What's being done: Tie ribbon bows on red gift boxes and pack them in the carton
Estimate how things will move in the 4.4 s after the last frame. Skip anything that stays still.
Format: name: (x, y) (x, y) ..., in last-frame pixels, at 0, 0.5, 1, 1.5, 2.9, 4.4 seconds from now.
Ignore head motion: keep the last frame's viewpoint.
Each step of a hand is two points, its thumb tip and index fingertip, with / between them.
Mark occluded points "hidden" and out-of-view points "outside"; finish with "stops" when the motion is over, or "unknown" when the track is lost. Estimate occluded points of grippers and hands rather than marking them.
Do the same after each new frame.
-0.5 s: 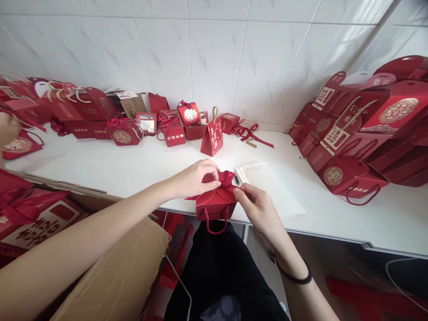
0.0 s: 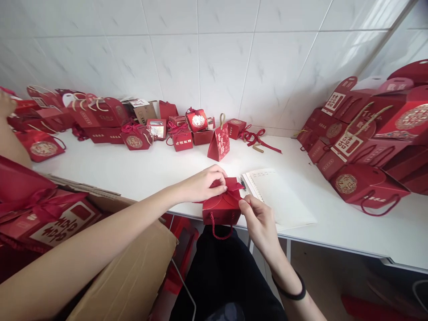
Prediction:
right hand: (241, 199)/(249, 215) (246, 208)/(256, 226) (187, 219)/(183, 222) (204, 214)/(192, 211) (232, 229)/(227, 244) (236, 182)/(241, 190)

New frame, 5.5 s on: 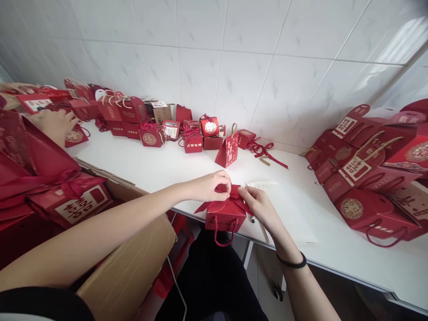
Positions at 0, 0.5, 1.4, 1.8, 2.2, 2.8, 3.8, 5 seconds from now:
left hand: (229, 197)/(228, 198) (221, 190)/(223, 187) (216, 188)/(224, 185) (223, 191)/(227, 189) (226, 193)/(226, 194) (228, 192)/(224, 192) (227, 185)/(222, 184) (215, 194)/(209, 194)
right hand: (239, 187)/(247, 202) (252, 189)/(255, 202) (226, 192)/(229, 194) (232, 192)/(232, 193) (232, 190)/(231, 193) (230, 192)/(230, 195) (232, 189)/(233, 188) (257, 193)/(258, 212)

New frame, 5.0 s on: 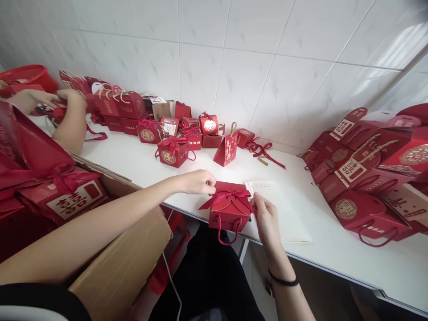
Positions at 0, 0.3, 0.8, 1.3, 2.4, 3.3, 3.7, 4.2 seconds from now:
left hand: (212, 192)/(206, 192) (220, 185)/(224, 184) (229, 197)/(227, 198) (228, 197)/(226, 198) (231, 198)/(230, 199) (235, 198)/(233, 195) (227, 191)/(217, 192) (230, 190)/(216, 194)
right hand: (255, 192)/(255, 210) (248, 199)/(254, 218) (244, 200)/(250, 218) (243, 205)/(253, 225) (204, 214)/(187, 222) (214, 272)/(214, 285) (239, 183)/(253, 202) (251, 191)/(253, 205)

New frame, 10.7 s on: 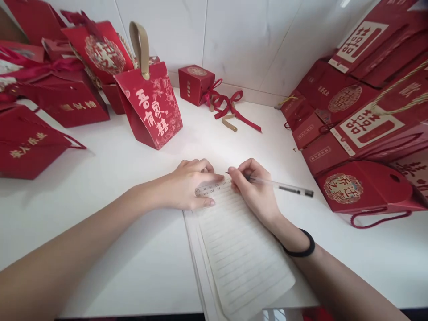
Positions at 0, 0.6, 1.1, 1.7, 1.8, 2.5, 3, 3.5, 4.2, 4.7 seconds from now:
red gift box with ribbon bow and gold emblem: (23, 138) (23, 138) (23, 138) (23, 138) (23, 138) (18, 155) (92, 207) (140, 259) stops
clear pen with black grip: (271, 183) (263, 179) (262, 180) (286, 178) (276, 178) (240, 190) stops
left hand: (215, 203)/(224, 180) (211, 201)/(226, 185) (212, 201)/(226, 184) (212, 206)/(224, 184) (214, 203)/(222, 182) (16, 100)/outside outside unknown
right hand: (233, 165)/(241, 175) (232, 177)/(246, 186) (234, 179)/(249, 186) (247, 156)/(255, 165) (249, 158)/(254, 158) (258, 164)/(252, 160) (266, 178)/(257, 168) unknown

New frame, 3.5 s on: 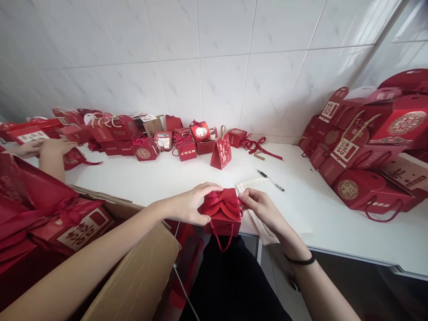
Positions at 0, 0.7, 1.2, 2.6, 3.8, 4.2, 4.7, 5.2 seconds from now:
left hand: (209, 221)/(224, 189) (208, 222)/(227, 195) (209, 223)/(223, 190) (229, 198)/(224, 201) (229, 205)/(222, 200) (228, 206)/(223, 201) (225, 195)/(226, 202) (224, 197)/(222, 203)
right hand: (239, 191)/(243, 203) (235, 204)/(245, 214) (241, 194)/(246, 210) (239, 208)/(251, 226) (231, 189)/(233, 198) (234, 195)/(237, 198) (234, 189)/(239, 202) (229, 194)/(233, 205)

